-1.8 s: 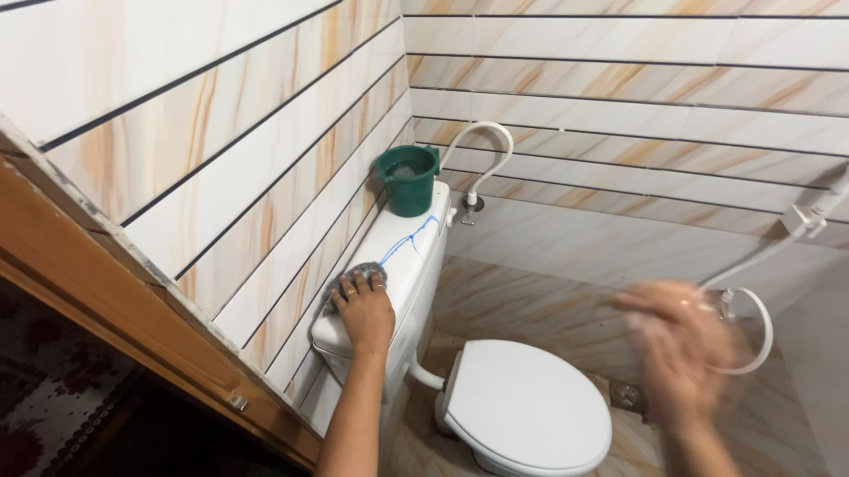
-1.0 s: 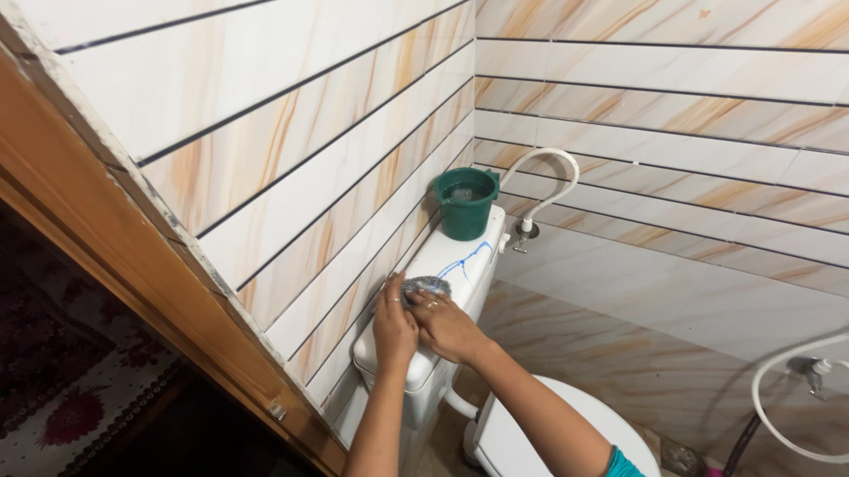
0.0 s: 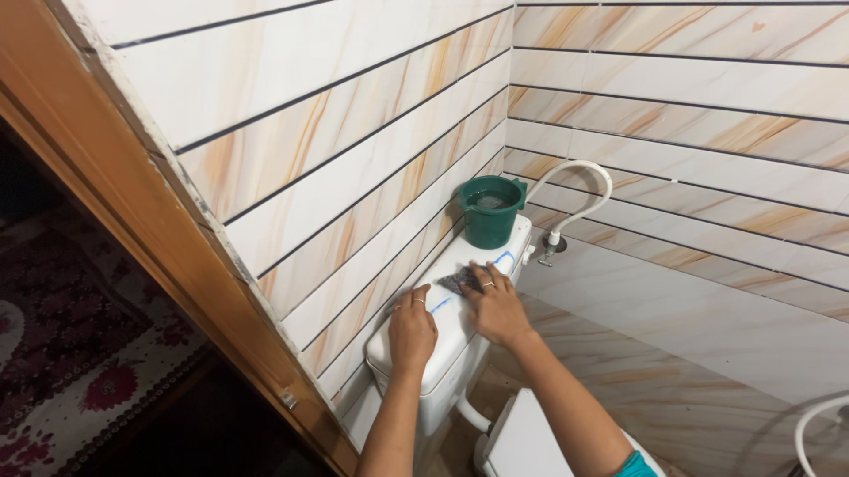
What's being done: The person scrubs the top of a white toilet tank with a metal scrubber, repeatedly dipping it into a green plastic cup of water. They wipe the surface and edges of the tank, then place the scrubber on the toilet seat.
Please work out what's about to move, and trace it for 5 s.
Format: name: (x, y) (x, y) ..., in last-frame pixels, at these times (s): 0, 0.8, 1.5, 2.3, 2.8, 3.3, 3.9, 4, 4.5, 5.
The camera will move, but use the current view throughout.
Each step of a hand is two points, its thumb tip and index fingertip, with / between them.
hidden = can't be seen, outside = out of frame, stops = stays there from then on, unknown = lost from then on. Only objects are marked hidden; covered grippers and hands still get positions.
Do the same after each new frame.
metal scrubber: (462, 280) (464, 273) (481, 271) (496, 275) (481, 271) (481, 274) (481, 278) (476, 280) (434, 302) hidden
green plastic mug: (490, 212) (490, 212) (490, 212) (496, 210) (464, 224) (445, 273) (434, 257) (434, 254) (460, 231) (432, 260)
left hand: (422, 312)/(425, 287) (425, 316)/(427, 294) (444, 287)/(447, 267) (506, 219)/(483, 208) (468, 214)/(442, 202) (450, 264)/(427, 247) (433, 252)/(409, 240) (432, 250)/(407, 239) (460, 231)/(440, 221) (438, 267)/(418, 255)
right hand: (474, 310)/(464, 284) (475, 286)/(465, 276) (483, 300)/(478, 275) (485, 306)/(480, 292) (478, 294)/(470, 277) (471, 291)/(467, 285) (475, 295)/(467, 287) (467, 301)/(455, 293) (434, 318)/(431, 300) (486, 282)/(485, 265)

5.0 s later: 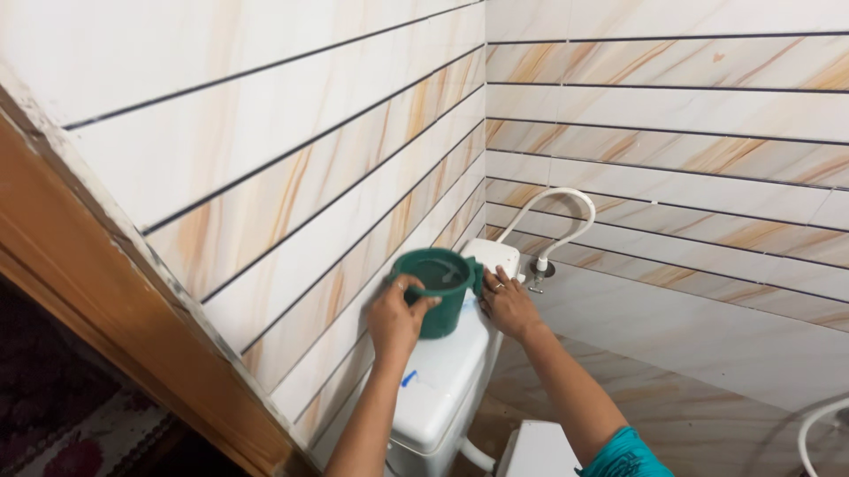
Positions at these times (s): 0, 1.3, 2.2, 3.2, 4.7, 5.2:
metal scrubber: hidden (473, 282) (492, 241) (493, 294) (501, 284) (495, 286)
green plastic mug: (434, 291) (443, 317) (442, 317) (438, 324) stops
left hand: (440, 297)/(419, 287) (476, 293)/(441, 266) (473, 292)/(439, 267) (467, 293)/(435, 269) stops
right hand: (484, 303)/(481, 286) (491, 307)/(475, 297) (477, 259)/(481, 249) (490, 310)/(487, 295) (496, 306)/(495, 288) (487, 316)/(485, 303)

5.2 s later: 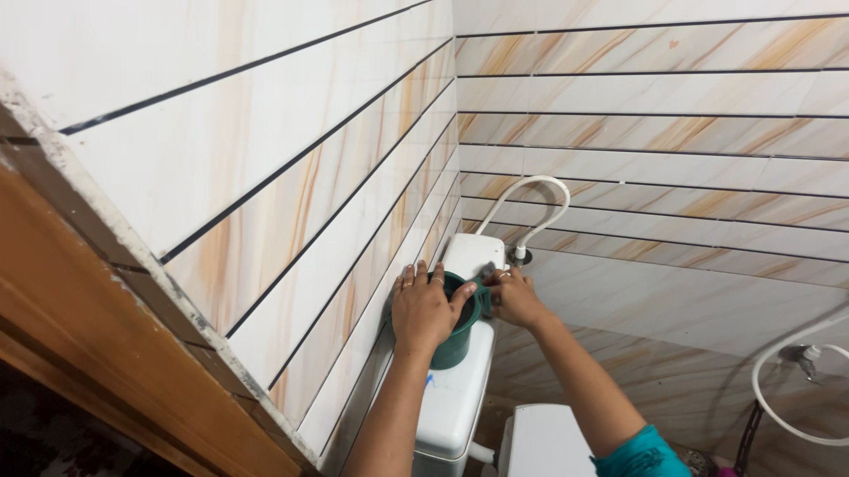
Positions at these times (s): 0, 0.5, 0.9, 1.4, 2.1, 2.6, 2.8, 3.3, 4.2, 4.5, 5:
metal scrubber: (492, 278) (492, 290) (486, 305) (479, 266) (482, 251) (460, 268) (460, 256) (475, 244) (475, 284) (483, 289) (487, 291)
right hand: (488, 310)/(484, 297) (486, 309)/(486, 298) (481, 324)/(484, 310) (477, 278)/(483, 262) (483, 260)/(485, 245) (456, 300)/(443, 280) (444, 279)/(438, 265) (472, 251)/(475, 237) (481, 301)/(479, 297) stops

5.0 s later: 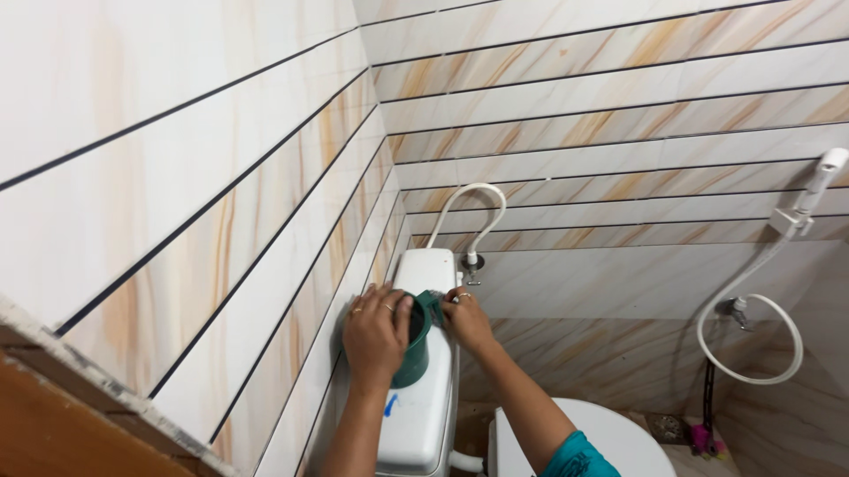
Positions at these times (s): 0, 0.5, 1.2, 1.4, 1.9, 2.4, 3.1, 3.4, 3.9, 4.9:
metal scrubber: (440, 302) (432, 309) (420, 320) (418, 308) (394, 344) (400, 377) (390, 434) (373, 416) (394, 435) (421, 407)
green plastic mug: (405, 341) (392, 309) (413, 252) (407, 257) (401, 261) stops
left hand: (408, 298)/(400, 293) (415, 331)/(412, 313) (414, 262)/(426, 239) (396, 293)/(390, 263) (404, 437)/(366, 404) (397, 446)/(366, 420) (360, 453)/(363, 455) (358, 439)/(363, 444) (372, 464)/(367, 440) (389, 399)/(388, 396)
right hand: (441, 316)/(439, 312) (434, 313)/(432, 305) (420, 334)/(419, 318) (416, 316)/(416, 302) (396, 359)/(399, 342) (401, 397)/(402, 371) (402, 459)/(386, 424) (369, 456)/(363, 426) (411, 459)/(396, 425) (389, 454)/(392, 425)

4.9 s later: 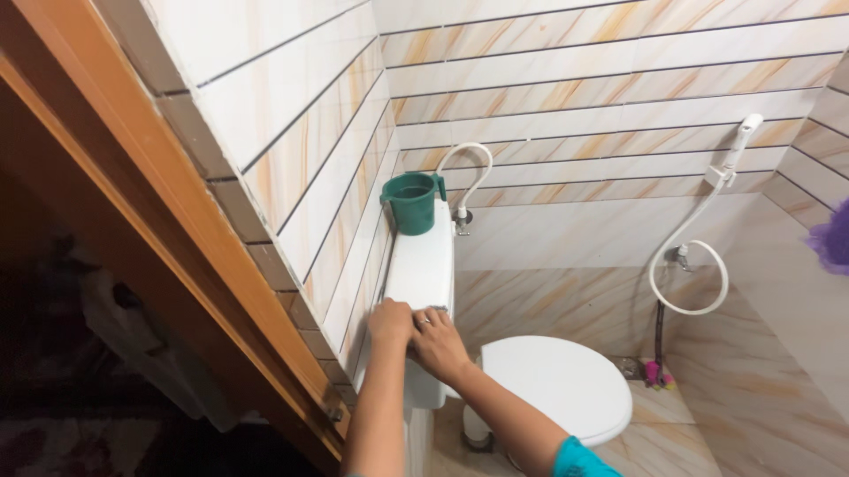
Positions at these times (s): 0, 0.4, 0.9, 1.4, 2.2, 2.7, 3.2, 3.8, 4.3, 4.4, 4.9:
metal scrubber: (435, 313) (439, 316) (438, 314) (421, 298) (414, 332) (408, 326) (417, 325) (428, 314) (423, 310) (426, 297) (422, 299)
left hand: (405, 316)/(403, 315) (413, 313)/(411, 315) (426, 323)/(415, 321) (401, 316)/(402, 315) (392, 334)/(402, 326) (387, 311)/(388, 303) (397, 322)/(390, 325) (395, 336)/(393, 338) (400, 344)/(394, 344) (403, 351)/(394, 348) (401, 337)/(403, 339)
right hand: (410, 349)/(412, 326) (416, 356)/(416, 327) (422, 349)/(419, 335) (413, 323)/(408, 312) (428, 351)/(417, 323) (418, 338)/(405, 327) (404, 366)/(386, 350) (426, 333)/(424, 304) (426, 326)/(421, 305) (426, 310)/(422, 290) (426, 312)/(418, 294)

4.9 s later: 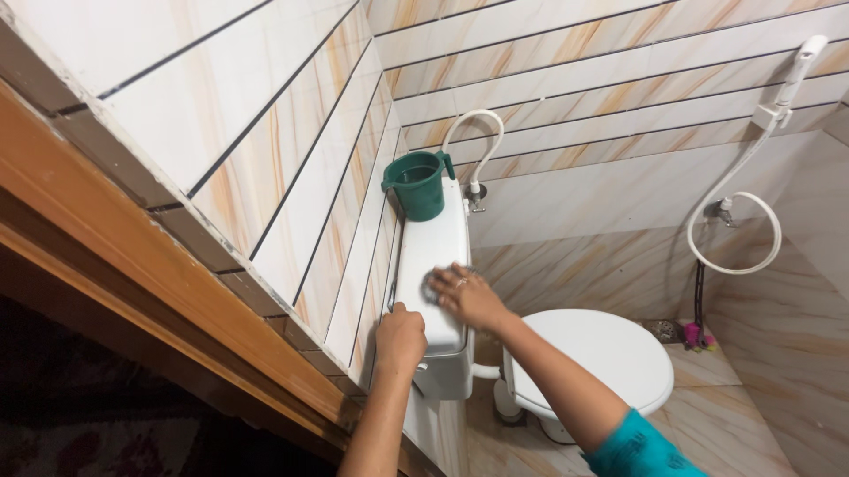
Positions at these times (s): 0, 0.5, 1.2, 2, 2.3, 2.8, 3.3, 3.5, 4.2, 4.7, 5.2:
metal scrubber: (435, 285) (430, 285) (443, 315) (456, 317) (452, 305) (446, 298) (433, 265) (425, 285) (441, 261) (427, 273) (418, 272)
left hand: (415, 330)/(417, 331) (412, 320)/(410, 319) (418, 318)/(413, 317) (407, 328)/(415, 317) (409, 327)/(417, 317) (408, 320)/(413, 315) (413, 323)/(418, 320) (415, 324)/(419, 324) (429, 320)/(429, 311) (432, 334)/(426, 313) (436, 332)/(428, 311)
right hand: (440, 299)/(430, 280) (431, 305)/(418, 288) (450, 358)/(420, 347) (472, 352)/(440, 347) (472, 314)/(448, 305) (461, 305)/(438, 298) (446, 280)/(423, 268) (439, 300)/(418, 287) (453, 280)/(429, 267) (444, 283)/(421, 276) (432, 291)/(410, 276)

